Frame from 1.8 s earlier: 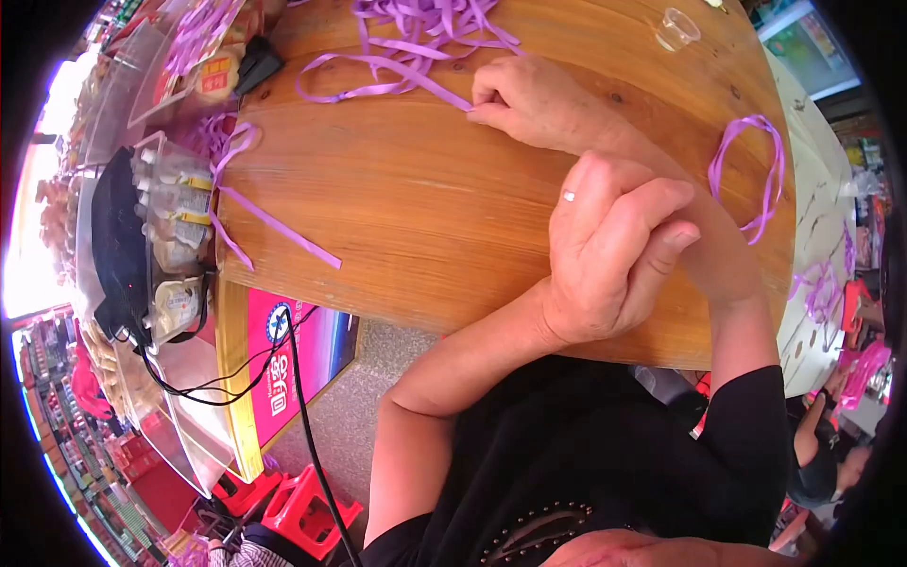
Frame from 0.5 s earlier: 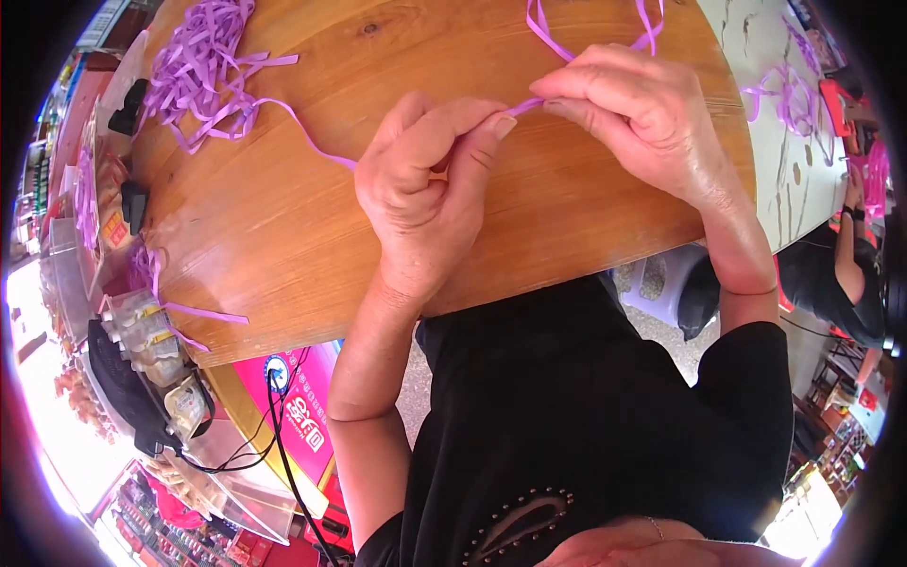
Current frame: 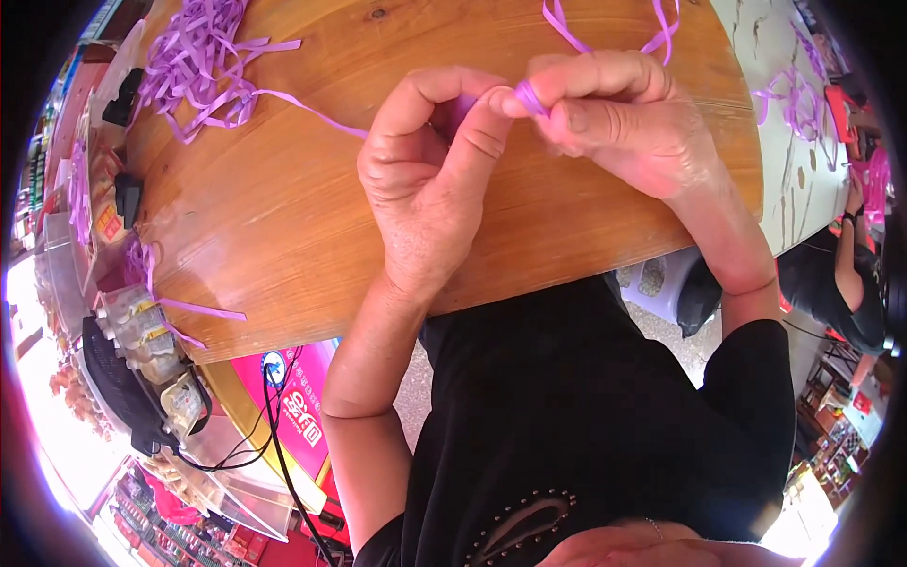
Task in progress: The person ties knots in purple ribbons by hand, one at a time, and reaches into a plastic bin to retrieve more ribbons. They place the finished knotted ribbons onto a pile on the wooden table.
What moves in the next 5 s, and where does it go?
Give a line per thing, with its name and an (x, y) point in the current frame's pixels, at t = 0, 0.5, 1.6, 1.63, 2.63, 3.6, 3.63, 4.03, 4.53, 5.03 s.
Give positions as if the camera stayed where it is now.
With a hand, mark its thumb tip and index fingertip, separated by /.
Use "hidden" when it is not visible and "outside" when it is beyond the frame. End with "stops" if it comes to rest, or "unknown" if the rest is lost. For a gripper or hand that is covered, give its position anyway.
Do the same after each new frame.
purple ribbon: (329, 122) (338, 126) (352, 124) (355, 123) (353, 119) (371, 112) (371, 110) (371, 110) (380, 111) (383, 103)
left hand: (508, 103)/(493, 79) (522, 109)/(515, 94) (510, 114)/(513, 95) (514, 116)/(515, 97) (504, 98)/(496, 93) (487, 114)/(500, 90) (484, 112)/(496, 87) (486, 103)/(488, 82) (502, 119)/(505, 87) (496, 106)/(499, 80)
right hand: (572, 117)/(530, 87) (542, 126)/(529, 69) (557, 113)/(529, 84) (558, 114)/(528, 85) (543, 111)/(543, 91) (548, 120)/(538, 103) (551, 118)/(542, 100) (558, 106)/(551, 86) (541, 115)/(530, 102) (553, 106)/(548, 89)

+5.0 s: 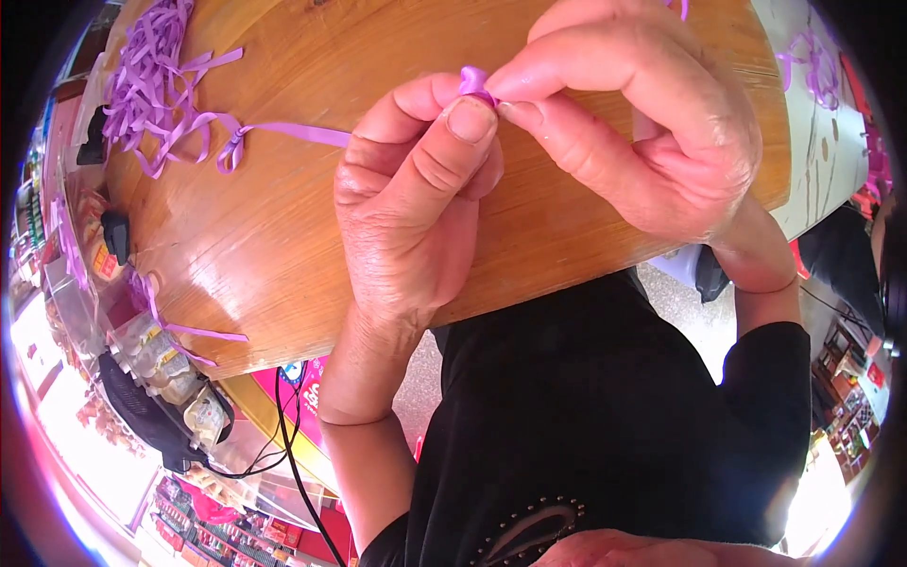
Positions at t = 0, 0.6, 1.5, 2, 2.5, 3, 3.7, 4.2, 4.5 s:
purple ribbon: (312, 133) (311, 135) (316, 135) (320, 133) (325, 127) (315, 123) (296, 126) (305, 118) (293, 117)
left hand: (467, 104)/(468, 66) (441, 135)/(463, 92) (498, 147)/(493, 92) (497, 138)/(483, 88) (497, 128)/(499, 116) (477, 128)/(475, 117) (456, 132)/(450, 118) (457, 135)/(456, 128) (434, 126)/(433, 119)
right hand: (543, 100)/(533, 81) (539, 121)/(511, 74) (562, 77)/(543, 65) (524, 108)/(460, 28) (566, 100)/(543, 40) (590, 97)/(576, 70) (559, 142)/(531, 36) (586, 111)/(574, 98) (549, 72)/(542, 58)

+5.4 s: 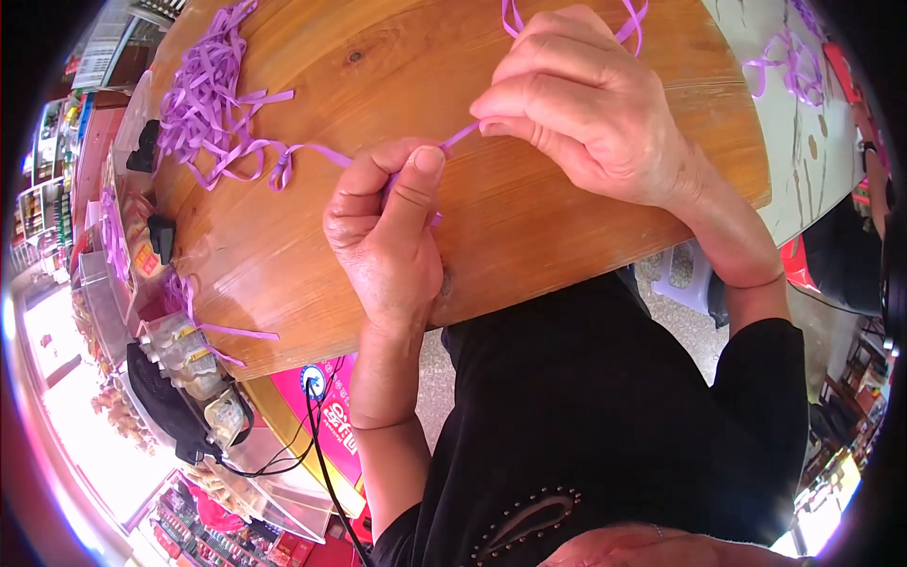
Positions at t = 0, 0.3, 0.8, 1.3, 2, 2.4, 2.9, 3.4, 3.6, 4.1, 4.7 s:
purple ribbon: (326, 153) (327, 156) (420, 239) (433, 133) (550, 102) (424, 131) (418, 132) (419, 130) (414, 131) (422, 134) (441, 129)
left hand: (429, 153)/(427, 145) (417, 168)/(416, 160) (204, 218)/(223, 166) (214, 178)/(204, 159) (485, 125)/(484, 117) (572, 108)/(564, 72) (562, 120)/(566, 106) (570, 125)/(570, 113) (577, 121)/(575, 106) (566, 119)/(564, 95) (576, 129)/(577, 108)
right hand: (496, 93)/(492, 92) (513, 140)/(468, 92) (490, 270)/(457, 245) (651, 101)/(634, 88) (693, 73)/(687, 62) (634, 111)/(619, 91) (655, 107)/(640, 70) (622, 129)/(607, 112) (626, 148)/(612, 134) (603, 133)/(588, 112) (596, 124)/(590, 96)

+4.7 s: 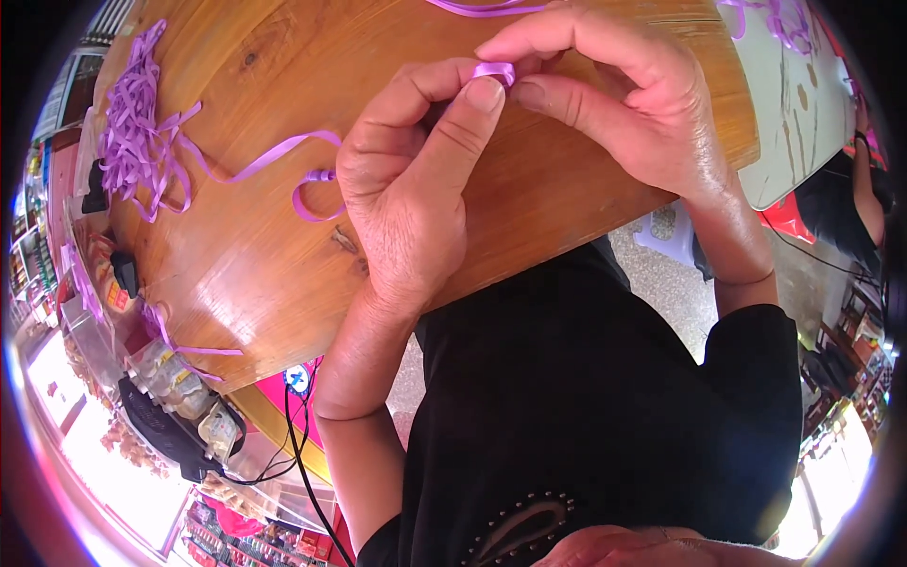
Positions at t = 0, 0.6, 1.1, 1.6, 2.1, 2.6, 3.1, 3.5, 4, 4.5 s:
purple ribbon: (305, 137) (295, 141) (287, 144) (289, 142) (280, 140) (279, 144) (293, 136) (288, 137) (288, 136) (271, 144)
left hand: (485, 95)/(482, 67) (470, 85)/(470, 72) (455, 70)/(449, 57) (455, 98)/(443, 65) (428, 87)/(430, 54) (421, 83)/(437, 53) (436, 87)/(456, 60) (469, 109)/(456, 63) (446, 91)/(447, 63) (440, 95)/(426, 76)
right hand: (510, 83)/(490, 49) (521, 79)/(490, 49) (506, 85)/(496, 48) (489, 64)/(485, 65) (502, 47)/(482, 21) (495, 78)/(474, 37) (501, 66)/(497, 53) (531, 90)/(517, 73) (490, 69)/(449, 22) (528, 76)/(506, 21)

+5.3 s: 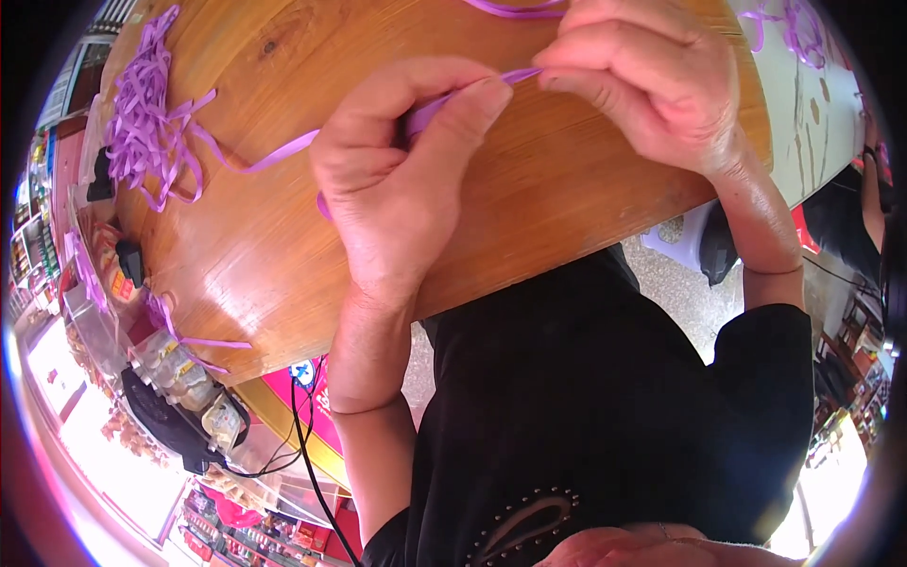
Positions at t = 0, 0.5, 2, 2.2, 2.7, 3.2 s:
purple ribbon: (295, 146) (398, 121) (586, 68) (577, 72) (481, 93) (501, 43)
left hand: (490, 91)/(481, 73) (399, 162)/(386, 133) (171, 316)/(180, 302) (204, 269)/(210, 251) (290, 199)/(291, 192) (297, 198)/(287, 178)
right hand: (578, 67)/(585, 58) outside (787, 15)/outside outside (519, 48)/(482, 29) (370, 119)/(376, 106)

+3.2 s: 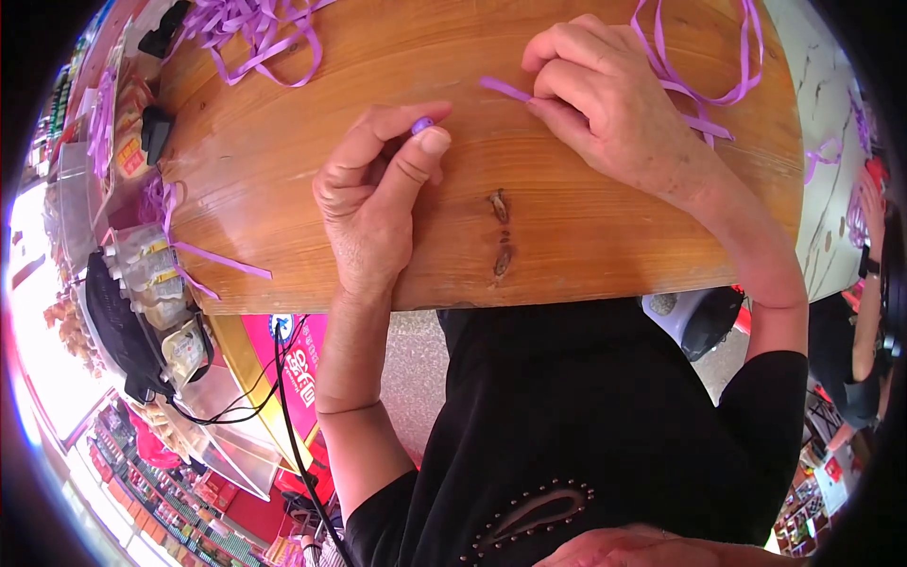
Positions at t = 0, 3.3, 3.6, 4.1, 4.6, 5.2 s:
purple ribbon: (680, 113) hidden (597, 199) (616, 189) (636, 206) (654, 165)
left hand: (445, 139)/(444, 115) (542, 117)/(565, 111) (477, 77)/(497, 81) (484, 106)/(496, 108) (538, 165)/(547, 161) (629, 272)/(627, 259)
right hand: (540, 107)/(556, 100) (634, 324)/(628, 299) (588, 280)/(576, 264) (579, 254)/(572, 229) (660, 333)/(641, 347) (643, 276)/(648, 262)

